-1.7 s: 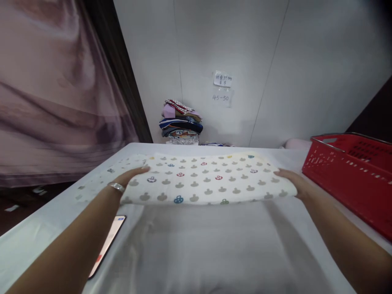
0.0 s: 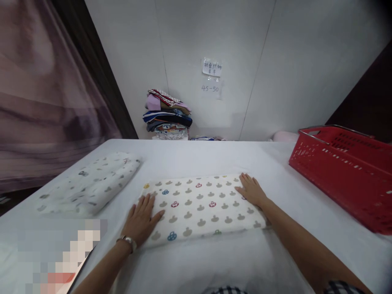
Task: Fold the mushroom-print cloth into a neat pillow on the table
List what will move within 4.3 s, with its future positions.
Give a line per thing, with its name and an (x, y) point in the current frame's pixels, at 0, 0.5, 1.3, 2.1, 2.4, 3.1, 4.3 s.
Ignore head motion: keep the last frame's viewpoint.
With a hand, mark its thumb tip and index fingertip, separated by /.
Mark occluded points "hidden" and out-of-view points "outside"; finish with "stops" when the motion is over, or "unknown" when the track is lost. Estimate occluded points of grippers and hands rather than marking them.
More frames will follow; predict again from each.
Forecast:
white mushroom-print cloth pillow: (200, 206) (202, 209) (204, 209) (204, 211) (203, 211) (202, 211) (201, 215)
left hand: (160, 212)/(153, 197) (170, 193)/(163, 183) (169, 193)/(161, 183) (140, 205)/(136, 200) (134, 220)/(132, 224) (129, 232)/(126, 239) (121, 250)/(119, 248)
right hand: (237, 188)/(239, 177) (234, 188)/(236, 177) (235, 187)/(237, 176) (227, 199)/(227, 186) (238, 198)/(239, 185) (240, 202)/(240, 189) (214, 226)/(212, 207)

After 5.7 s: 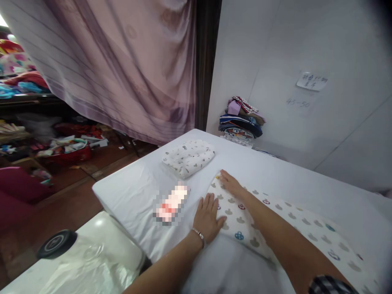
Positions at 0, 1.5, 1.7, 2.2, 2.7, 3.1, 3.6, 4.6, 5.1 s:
right hand: (221, 178)/(220, 172) (215, 180)/(217, 172) (211, 186)/(215, 176) (230, 192)/(234, 181) (239, 199)/(243, 188) (243, 209)/(246, 195) (293, 217)/(298, 208) (377, 275)/(377, 269) outside

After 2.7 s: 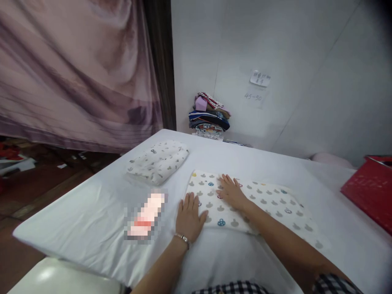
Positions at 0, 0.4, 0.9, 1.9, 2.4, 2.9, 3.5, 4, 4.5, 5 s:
right hand: (217, 192)/(219, 180) (222, 199)/(223, 186) (261, 193)/(263, 185) (313, 216)/(313, 212) (323, 232)/(321, 239) (322, 235)/(326, 244) (331, 237)/(332, 242) (329, 243)/(328, 244) stops

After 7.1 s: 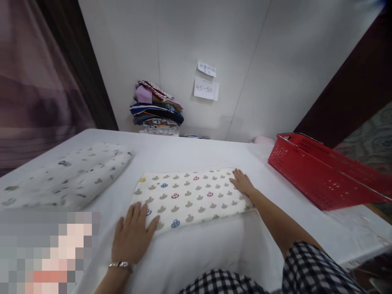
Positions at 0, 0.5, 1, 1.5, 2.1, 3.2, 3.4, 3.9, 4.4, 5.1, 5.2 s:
left hand: (155, 220)/(145, 206) (154, 216)/(147, 206) (166, 184)/(155, 177) (152, 177)/(147, 175) (145, 178)/(144, 179) (155, 176)/(150, 172) (166, 184)/(157, 177) (164, 182)/(157, 176) (155, 208)/(148, 195) stops
right hand: (231, 179)/(233, 171) (230, 179)/(230, 172) (210, 179)/(210, 171) (210, 179)/(210, 171) (211, 179)/(211, 171) (208, 179)/(208, 171) (207, 179)/(209, 170) (209, 180)/(211, 172) (233, 200)/(234, 189) (230, 180)/(231, 172) (230, 180)/(231, 172)

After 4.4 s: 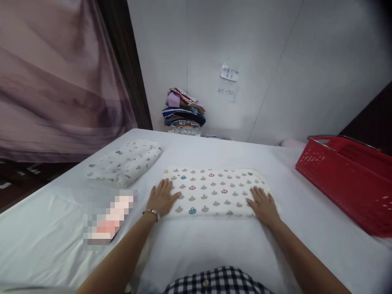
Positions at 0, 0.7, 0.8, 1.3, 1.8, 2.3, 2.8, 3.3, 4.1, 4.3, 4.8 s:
left hand: (177, 194)/(172, 183) (177, 194)/(172, 183) (177, 194)/(172, 182) (173, 203)/(167, 191) (158, 205)/(152, 200) (159, 203)/(156, 206) (156, 206)/(153, 210) (155, 215)/(150, 221) (177, 182)/(174, 175) (182, 178)/(174, 171) (179, 177)/(173, 171)
right hand: (250, 201)/(252, 190) (247, 180)/(249, 173) (247, 181)/(249, 173) (240, 202)/(238, 189) (232, 217)/(229, 202) (229, 221)/(225, 206) (228, 222)/(225, 206) (228, 221)/(225, 206) (220, 221)/(216, 206) (219, 223)/(215, 207) (247, 193)/(247, 183)

